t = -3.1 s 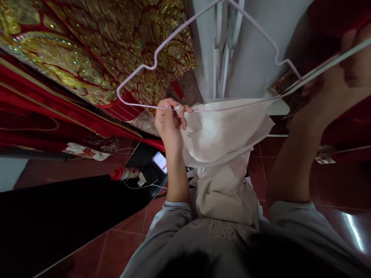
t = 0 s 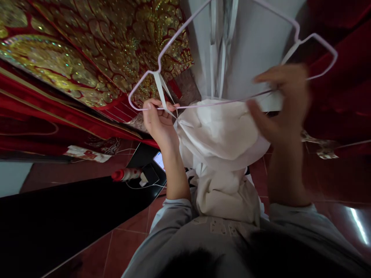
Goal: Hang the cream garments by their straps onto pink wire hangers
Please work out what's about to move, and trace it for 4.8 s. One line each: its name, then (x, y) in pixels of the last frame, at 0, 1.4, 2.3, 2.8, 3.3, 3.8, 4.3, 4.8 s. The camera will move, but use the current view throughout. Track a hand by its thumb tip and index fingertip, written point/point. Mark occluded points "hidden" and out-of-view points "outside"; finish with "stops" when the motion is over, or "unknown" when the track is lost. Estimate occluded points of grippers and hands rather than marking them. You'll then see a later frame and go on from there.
pink wire hanger: (231, 53) (220, 54) (219, 54) (214, 55) (227, 54) (226, 54) (222, 54) (222, 53)
cream strappy garment: (220, 151) (216, 153) (219, 153) (222, 150) (225, 150) (217, 153) stops
left hand: (149, 99)/(159, 107) (142, 108)/(141, 97) (166, 102)/(167, 109) (164, 102)/(163, 107) (166, 105)/(166, 108) (169, 115)/(171, 110) (152, 116)/(150, 114) (147, 93)/(123, 87)
right hand: (237, 109)/(239, 92) (223, 121)/(221, 105) (252, 102)/(259, 90) (286, 60)/(282, 42) (240, 93)/(247, 67) (224, 117)/(226, 90) (224, 120)/(221, 103) (219, 118)/(220, 108)

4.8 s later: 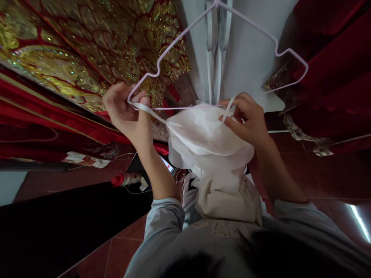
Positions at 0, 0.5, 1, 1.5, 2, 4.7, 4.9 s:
pink wire hanger: (219, 57) (231, 60) (223, 57) (221, 56) (219, 56) (223, 54) (222, 53)
cream strappy garment: (214, 153) (220, 153) (222, 154) (225, 153) (225, 153) (219, 151) (222, 149)
left hand: (148, 96)/(125, 90) (156, 78)/(143, 73) (165, 103)/(171, 107) (165, 104)/(171, 110) (166, 101)/(170, 110) (128, 108)/(148, 111) (117, 109)/(145, 110)
right hand: (218, 118)/(218, 109) (222, 119)/(224, 110) (228, 114)/(235, 92) (298, 79)/(322, 67) (253, 82)/(275, 51) unknown

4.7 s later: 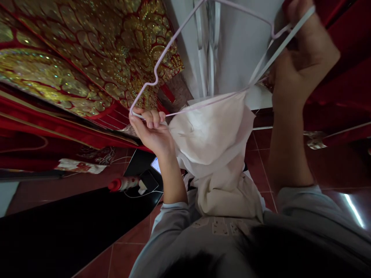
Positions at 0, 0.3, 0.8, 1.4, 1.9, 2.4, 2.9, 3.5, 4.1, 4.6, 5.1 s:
pink wire hanger: (214, 53) (213, 52) (225, 49) (224, 52) (224, 56) (219, 56) (224, 54) (207, 58) (207, 57) (215, 57) (215, 57)
left hand: (120, 111)/(141, 113) (108, 112)/(138, 113) (111, 113)/(142, 113) (125, 113)/(149, 115) (138, 128)/(126, 111) (155, 99)/(148, 105) (152, 97)/(140, 94) (146, 104)/(145, 107) (147, 106)/(144, 109) (152, 107)/(150, 110) (174, 122)/(174, 118)

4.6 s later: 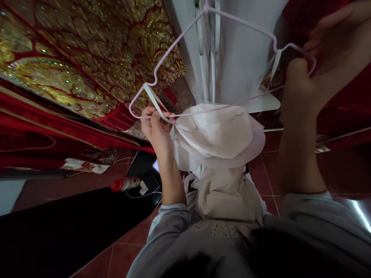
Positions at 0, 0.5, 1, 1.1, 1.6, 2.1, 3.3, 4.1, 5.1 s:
pink wire hanger: (216, 62) (215, 61) (217, 60) (217, 61) (207, 62) (209, 63) (222, 61) (216, 60) (221, 62)
left hand: (155, 109)/(152, 112) (175, 123)/(176, 120) (133, 117)/(125, 108) (148, 114)/(151, 109) (154, 110)/(167, 114) (154, 109)/(168, 116) (162, 115)/(131, 100) (160, 107)/(160, 106) (166, 112)/(169, 120)

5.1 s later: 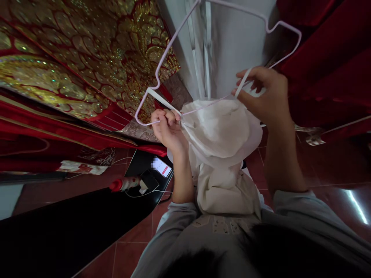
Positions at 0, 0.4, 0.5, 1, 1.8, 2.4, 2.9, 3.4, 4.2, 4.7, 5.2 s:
pink wire hanger: (213, 56) (208, 57) (209, 57) (209, 56) (211, 58) (199, 56) (203, 57) (201, 57) (203, 55) (198, 56) (194, 60)
cream strappy garment: (221, 153) (219, 153) (218, 153) (217, 152) (218, 153) (218, 152) (216, 152) (218, 151) (216, 151) (215, 151) (208, 151)
left hand: (159, 110)/(163, 118) (154, 108)/(159, 117) (154, 108)/(158, 115) (157, 109)/(161, 114) (162, 112)/(165, 116) (146, 103)/(147, 111) (147, 103)/(147, 112) (139, 96)/(144, 110) (144, 101)/(145, 110) (179, 122)/(177, 123) (56, 113)/(71, 113)
right hand: (230, 93)/(233, 82) (222, 101)/(220, 93) (216, 104)/(213, 98) (208, 110)/(203, 102) (222, 97)/(224, 83) (226, 100)/(227, 90) (230, 100)/(243, 75) (249, 94)/(278, 66) unknown

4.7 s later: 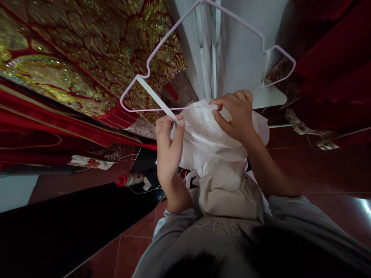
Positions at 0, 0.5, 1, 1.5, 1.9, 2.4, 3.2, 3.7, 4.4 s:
pink wire hanger: (206, 56) (202, 60) (198, 55) (207, 54) (210, 57) (210, 56) (212, 53) (207, 56) (210, 55)
cream strappy garment: (220, 153) (213, 153) (210, 155) (216, 155) (220, 155) (222, 153) (221, 152) (223, 153) (213, 152)
left hand: (185, 122)/(183, 123) (69, 111)/(82, 111) (148, 100)/(161, 103) (148, 95)/(161, 108) (155, 99)/(164, 108) (163, 102)/(170, 110) (160, 98)/(167, 107) (157, 95)/(164, 106) (128, 115)/(117, 106)
right hand: (214, 111)/(209, 108) (215, 113)/(209, 108) (220, 112)/(214, 105) (248, 90)/(243, 95) (276, 73)/(281, 53) (282, 65)/(303, 17) (274, 62)/(306, 1) (254, 78)/(253, 54) (228, 119)/(232, 85)

